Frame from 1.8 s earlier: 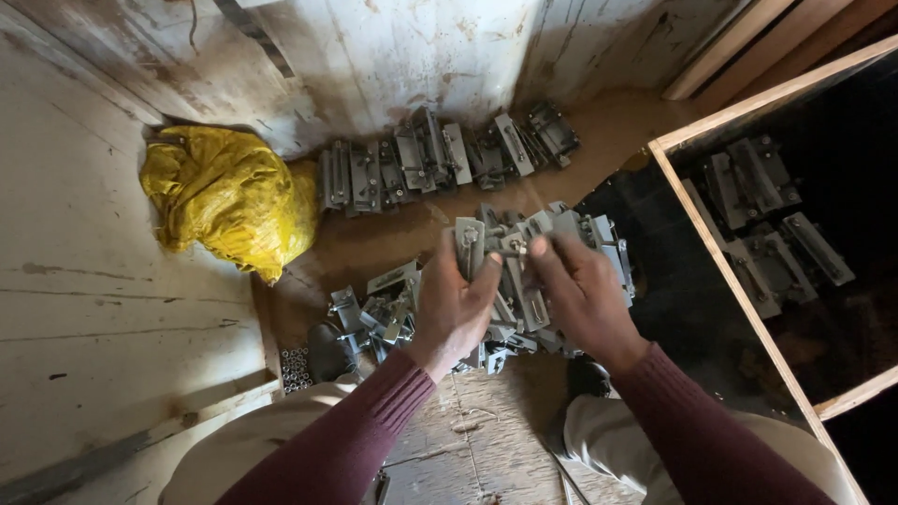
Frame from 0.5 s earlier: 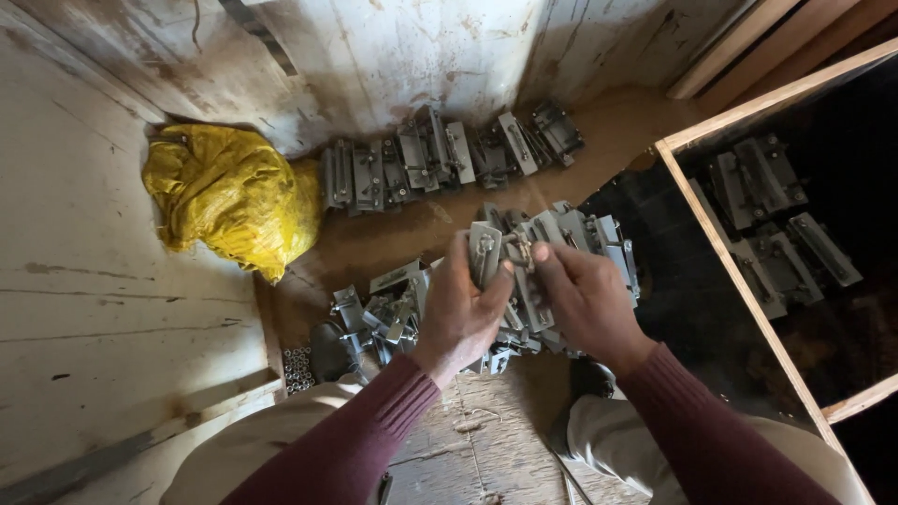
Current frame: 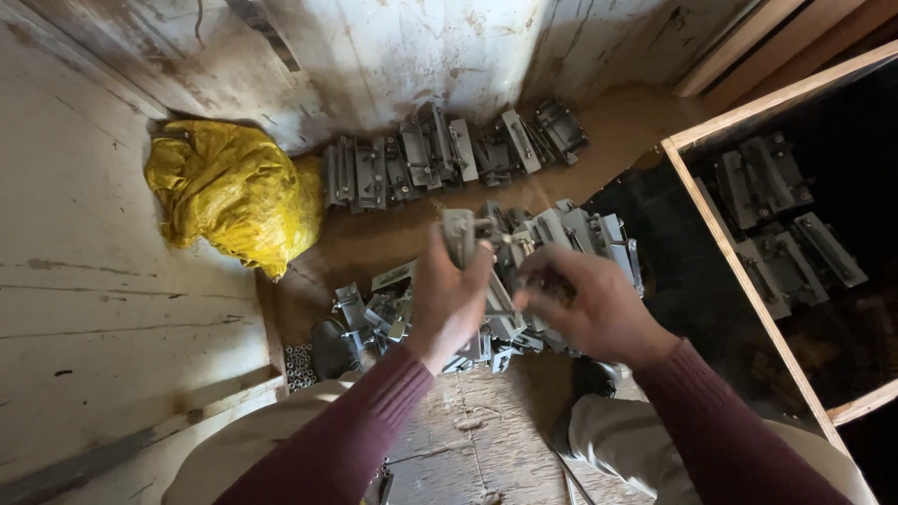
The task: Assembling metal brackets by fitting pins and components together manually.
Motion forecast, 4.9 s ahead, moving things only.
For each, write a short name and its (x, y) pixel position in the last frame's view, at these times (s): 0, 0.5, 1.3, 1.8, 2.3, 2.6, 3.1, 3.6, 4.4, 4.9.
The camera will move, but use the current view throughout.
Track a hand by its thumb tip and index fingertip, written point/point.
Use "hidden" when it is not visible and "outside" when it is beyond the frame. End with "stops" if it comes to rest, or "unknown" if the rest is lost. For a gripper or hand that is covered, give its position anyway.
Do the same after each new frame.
grey metal bracket with bolts: (462, 250) (457, 268) (464, 268) (462, 273) (452, 269) (458, 276) (457, 277) (451, 271) (458, 278) (492, 302)
left hand: (486, 244)/(465, 234) (473, 247)/(458, 234) (476, 240)/(458, 237) (473, 244)/(452, 225) (446, 219)/(457, 218) (451, 229)/(471, 225) (447, 229)/(467, 222) (440, 231)/(462, 219) (446, 238)/(470, 225) (498, 267)/(500, 259)
right hand: (517, 304)/(522, 283) (506, 314)/(511, 296) (508, 299)/(528, 312) (503, 315)/(503, 295) (497, 323)/(489, 298) (505, 302)/(517, 332) (507, 302)/(512, 321) (501, 326)/(506, 310) (512, 302)/(517, 321) (531, 258)/(538, 229)

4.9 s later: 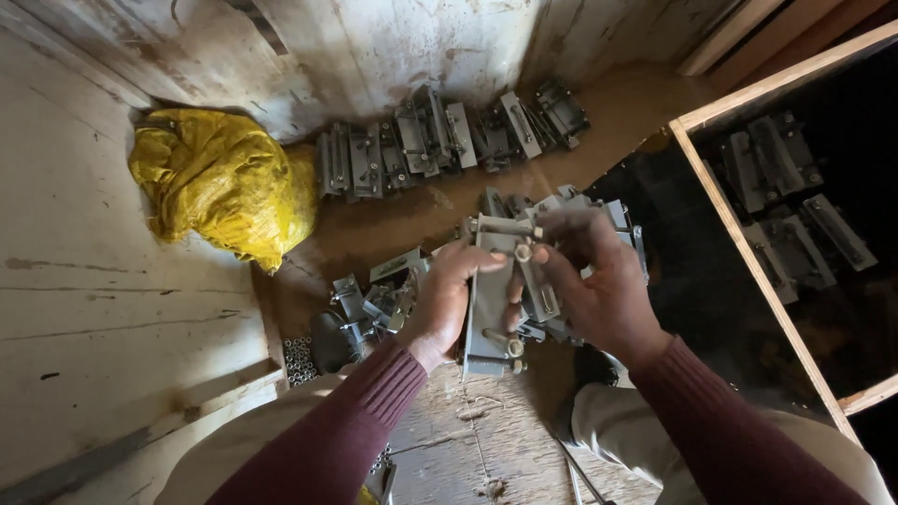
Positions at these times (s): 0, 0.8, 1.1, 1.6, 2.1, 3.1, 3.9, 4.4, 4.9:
grey metal bracket with bolts: (492, 295) (498, 305) (500, 308) (499, 307) (500, 313) (500, 310) (498, 312) (506, 417) (461, 371)
left hand: (498, 258)/(500, 250) (520, 272)/(527, 281) (522, 281)/(529, 285) (518, 278)/(526, 286) (530, 285)/(536, 312) (520, 284)/(531, 291) (505, 263)/(515, 264) (515, 406)/(488, 404) (479, 372)/(443, 371)
right hand: (532, 249)/(539, 218) (543, 253)/(546, 238) (566, 227)/(555, 262) (543, 246)/(543, 249) (562, 235)/(550, 279) (554, 239)/(531, 275) (570, 217)/(533, 254) (596, 206)/(566, 232) (578, 212)/(552, 236)

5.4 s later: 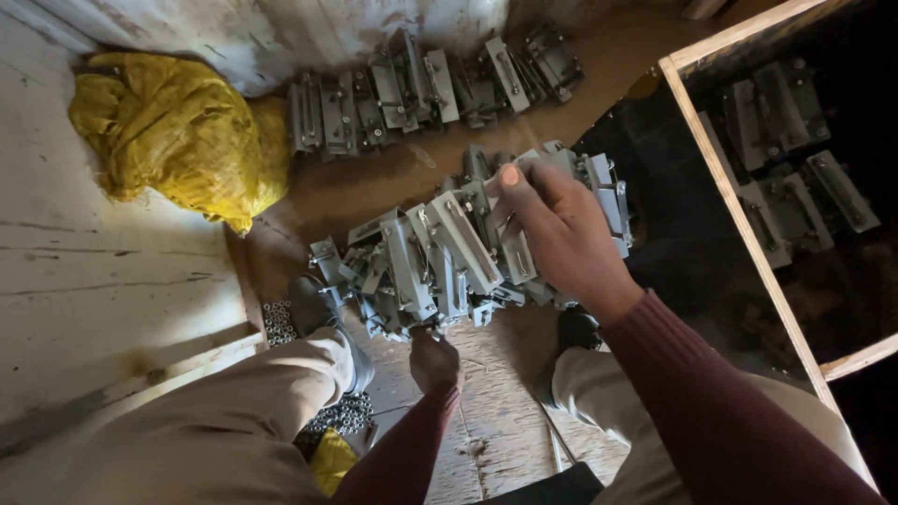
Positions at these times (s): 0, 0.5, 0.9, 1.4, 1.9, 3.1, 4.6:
grey metal bracket with bolts: (429, 334) (414, 333) hidden hidden hidden (410, 344) (410, 344)
grey metal bracket with bolts: (414, 70) (414, 70) (414, 70) (414, 70) (412, 57) (461, 164) (425, 232)
left hand: (447, 329)/(432, 329) (469, 329)/(452, 320) (462, 331)/(440, 311) (388, 193)/(393, 189) (384, 181)/(390, 186) (286, 107)/(374, 136) (418, 166)/(434, 187)
right hand: (512, 168)/(489, 192) (503, 177)/(487, 202) (506, 160)/(496, 195) (462, 134)/(471, 168) (413, 72)/(434, 76) (452, 231)/(466, 234) (485, 260)/(480, 235)

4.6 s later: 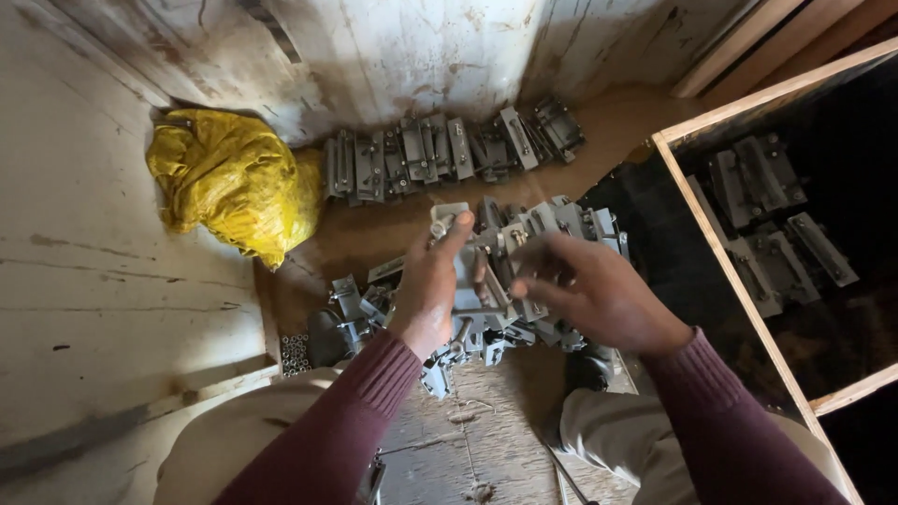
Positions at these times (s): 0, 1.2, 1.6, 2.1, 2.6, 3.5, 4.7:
grey metal bracket with bolts: (460, 269) (480, 293) (480, 298) (482, 295) (480, 295) (514, 322) (482, 278)
left hand: (466, 212)/(475, 230) (489, 230)/(479, 238) (451, 244)/(463, 237) (445, 228)/(462, 225) (448, 223)/(467, 231) (502, 256)/(515, 276) (484, 245)/(498, 253)
right hand: (520, 293)/(515, 272) (529, 241)/(509, 273) (526, 235)/(514, 279) (514, 246)/(513, 282) (502, 238)/(500, 281) (585, 213)/(535, 226) (586, 200)/(524, 204)

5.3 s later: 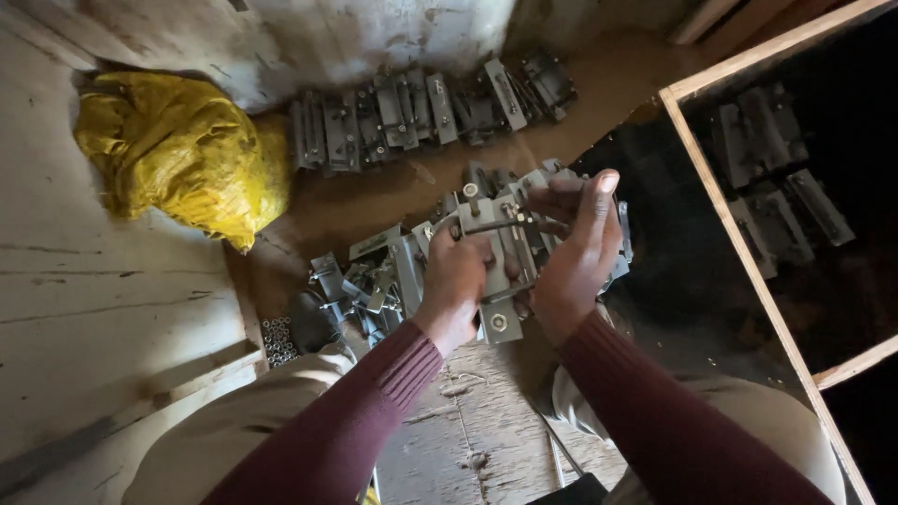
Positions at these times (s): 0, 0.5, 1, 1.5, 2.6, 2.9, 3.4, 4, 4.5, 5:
grey metal bracket with bolts: (491, 261) (465, 243) (439, 228) (438, 229) (523, 291) (530, 290) (469, 239) (468, 247) (469, 249) (458, 237)
left hand: (489, 247)/(468, 220) (458, 220)/(460, 212) (427, 198)/(421, 180) (427, 203)/(423, 176) (529, 275)/(507, 235) (547, 282)/(527, 241) (474, 185)/(478, 187) (477, 174)/(484, 187) (488, 174)/(492, 182) (462, 166)/(473, 175)
right hand: (612, 176)/(550, 186) (522, 194)/(512, 214) (447, 316)/(476, 236) (457, 307)/(477, 247) (617, 152)/(551, 166) (642, 152)/(575, 163) (499, 204)/(503, 178) (510, 198)/(504, 187) (515, 201)/(506, 229) (502, 222)/(492, 233)

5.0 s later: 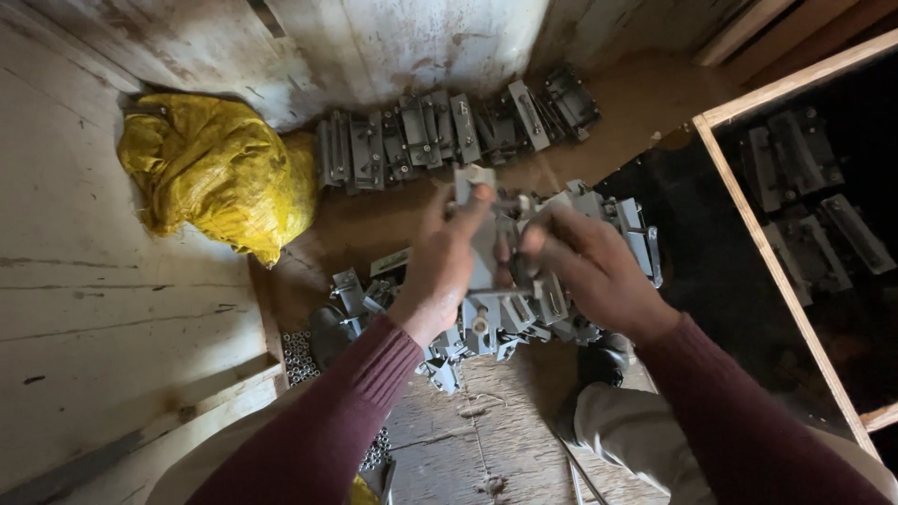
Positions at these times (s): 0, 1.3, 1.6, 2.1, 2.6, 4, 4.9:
grey metal bracket with bolts: (480, 252) (461, 236) (460, 233) (460, 233) (462, 233) (443, 230) (460, 224)
left hand: (487, 182)/(494, 190) (452, 173)/(473, 193) (447, 170)/(467, 192) (448, 172)/(468, 189) (451, 169)/(469, 188) (467, 181)/(418, 188) (408, 166)/(413, 160)
right hand: (526, 238)/(514, 249) (524, 253)/(525, 278) (514, 267)/(520, 278) (510, 272)/(517, 268) (514, 268)/(508, 265) (490, 287)/(507, 291) (508, 277)/(501, 288)

